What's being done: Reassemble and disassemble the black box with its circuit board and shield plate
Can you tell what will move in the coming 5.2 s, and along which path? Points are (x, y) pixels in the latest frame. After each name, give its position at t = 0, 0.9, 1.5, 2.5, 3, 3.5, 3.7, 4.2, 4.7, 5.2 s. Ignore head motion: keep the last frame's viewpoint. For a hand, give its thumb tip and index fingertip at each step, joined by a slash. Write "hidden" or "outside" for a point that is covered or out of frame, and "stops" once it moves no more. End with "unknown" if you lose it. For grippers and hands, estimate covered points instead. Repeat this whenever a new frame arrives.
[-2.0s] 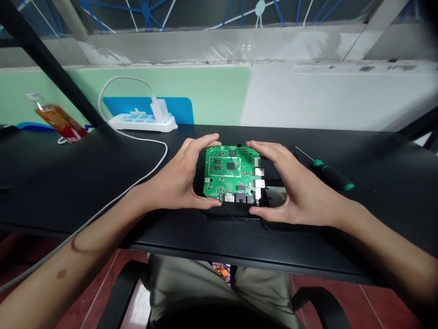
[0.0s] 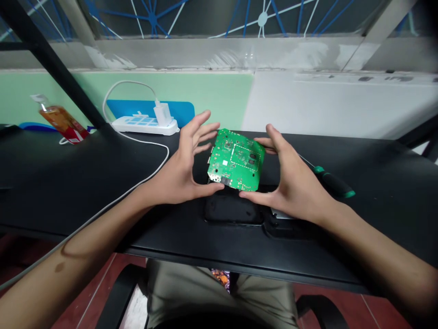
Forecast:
green circuit board: (236, 161) (234, 169) (235, 171) (234, 172) (235, 173) (244, 174) (235, 168) (234, 168) (230, 170) (231, 173)
left hand: (224, 194)/(214, 113) (222, 207)/(229, 126) (222, 210)/(227, 126) (221, 209)/(227, 129) (228, 211)/(244, 135) (246, 205)/(279, 135) (239, 212)/(261, 117) (238, 215)/(247, 124) (219, 212)/(235, 122) (219, 213)/(236, 123)
right hand: (241, 198)/(268, 123) (244, 207)/(266, 126) (246, 209)/(261, 127) (246, 210)/(260, 126) (241, 209)/(256, 131) (244, 222)/(286, 120) (245, 226)/(273, 123) (239, 215)/(258, 130) (240, 212)/(254, 130) (242, 214)/(252, 132)

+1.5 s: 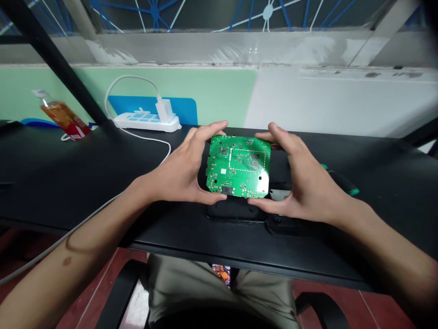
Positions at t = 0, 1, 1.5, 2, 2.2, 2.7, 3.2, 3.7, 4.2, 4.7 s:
green circuit board: (238, 167) (238, 168) (238, 169) (248, 169) (239, 163) (238, 164) (234, 166) (235, 168) (230, 167) (229, 170)
left hand: (224, 206)/(232, 120) (223, 205)/(231, 124) (231, 207)/(249, 130) (249, 201)/(286, 130) (242, 207)/(268, 110) (243, 210)/(253, 117) (222, 208)/(241, 116) (222, 208)/(240, 118) (217, 204)/(232, 115) (214, 205)/(230, 123)
right hand: (249, 205)/(266, 122) (249, 207)/(266, 121) (244, 206)/(261, 126) (247, 218)/(294, 113) (248, 222)/(279, 117) (242, 212)/(264, 125) (243, 208)/(259, 125) (244, 210)/(257, 127) (256, 201)/(261, 128) (257, 203)/(261, 128)

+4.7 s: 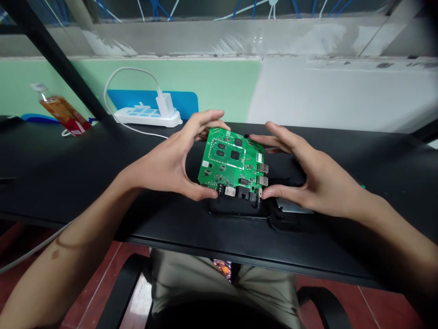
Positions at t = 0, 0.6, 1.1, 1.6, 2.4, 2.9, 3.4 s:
green circuit board: (232, 164) (231, 166) (239, 161) (246, 162) (240, 173) (238, 180) (236, 183)
black box shell: (237, 206) (237, 206) (237, 206) (237, 199) (234, 201) (228, 193) (229, 191)
left hand: (217, 201)/(234, 115) (216, 205)/(235, 117) (217, 202)/(226, 110) (215, 230)/(230, 154) (213, 223)/(224, 140) (210, 219)/(225, 144) (212, 217)/(227, 150)
right hand: (261, 199)/(267, 120) (261, 198)/(262, 122) (265, 189)/(276, 115) (269, 191)/(282, 121) (264, 194)/(266, 135) (261, 199)/(260, 142) (258, 200)/(257, 146)

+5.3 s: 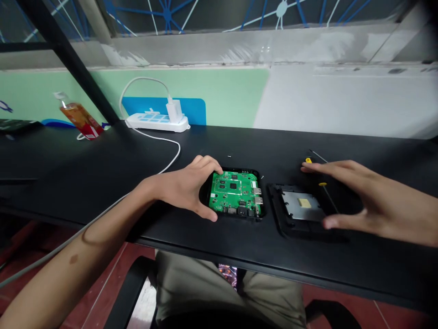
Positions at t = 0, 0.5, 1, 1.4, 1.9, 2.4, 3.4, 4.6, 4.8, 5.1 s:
green circuit board: (236, 194) (229, 195) (229, 208) stops
black box shell: (235, 195) (229, 196) (228, 212) stops
black cover with shield plate: (303, 209) (306, 213) (304, 190) (261, 167) (253, 171) (258, 168) (262, 170) (270, 165) (266, 167) (259, 178)
left hand: (214, 223)/(224, 179) (206, 224)/(218, 180) (228, 210)/(234, 163) (246, 210)/(257, 140) (240, 206)/(251, 136) (242, 206)/(248, 131) (244, 210)/(262, 136) (276, 219)/(272, 110) (253, 210)/(257, 116) (237, 212)/(256, 134)

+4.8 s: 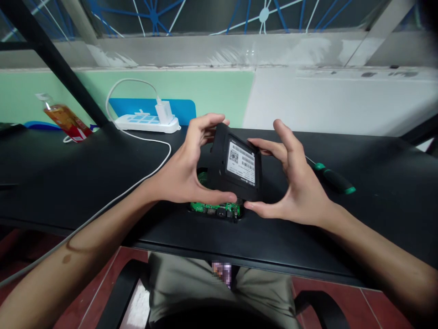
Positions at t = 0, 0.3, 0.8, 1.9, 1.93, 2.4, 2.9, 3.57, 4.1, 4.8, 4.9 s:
black box shell: (216, 205) (216, 205) (216, 205) (216, 205) (216, 205) (216, 205) (216, 205) (225, 216) stops
black cover with shield plate: (237, 164) (235, 174) (232, 178) (229, 189) stops
left hand: (234, 206)/(235, 116) (221, 208)/(237, 134) (215, 219)/(231, 137) (213, 225)/(230, 153) (214, 225)/(229, 153) (217, 225)/(229, 159) (218, 224)/(228, 160) (217, 223)/(230, 164) (217, 225)/(230, 166) (218, 220)/(226, 164) (218, 220)/(225, 164)
right hand: (243, 212)/(274, 119) (244, 214)/(265, 125) (244, 215)/(252, 135) (245, 222)/(243, 148) (245, 222)/(243, 148) (245, 225)/(241, 153) (244, 226)/(240, 154) (246, 228)/(235, 162) (243, 223)/(235, 162) stops

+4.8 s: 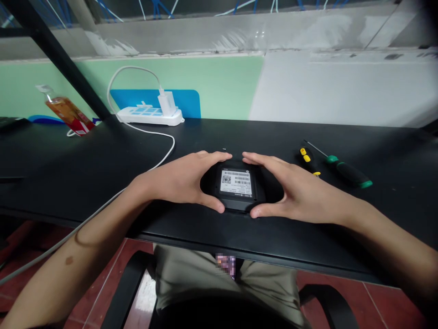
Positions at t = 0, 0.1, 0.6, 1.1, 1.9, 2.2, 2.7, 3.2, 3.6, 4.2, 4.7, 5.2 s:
black box shell: (235, 211) (235, 211) (235, 213) (235, 212) (235, 212) (234, 213) (230, 219) stops
black cover with shield plate: (236, 185) (236, 185) (235, 186) (235, 186) (235, 187) (234, 188) (230, 194) stops
yellow and black screwdriver: (309, 162) (309, 162) (309, 162) (309, 162) (308, 159) (309, 161) (320, 127) (312, 130) (315, 130) (308, 134) (305, 135) (318, 130)
small silver screw: hidden hidden hidden hidden (260, 168) (260, 168) (260, 168) (255, 168) (248, 174) stops
left hand: (225, 214)/(232, 157) (225, 213)/(232, 157) (225, 215)/(231, 160) (223, 215)/(232, 162) (220, 224)/(235, 171) (218, 222)/(231, 171) (210, 227)/(226, 175) stops
right hand: (251, 217)/(243, 155) (250, 218)/(243, 155) (249, 219)/(242, 157) (250, 215)/(240, 159) (291, 154)/(307, 149) (293, 157)/(306, 148) (317, 121)/(328, 101) (307, 128)/(326, 108) (316, 128)/(327, 102) (309, 127)/(318, 107) (305, 129)/(314, 111) (314, 135)/(337, 92)

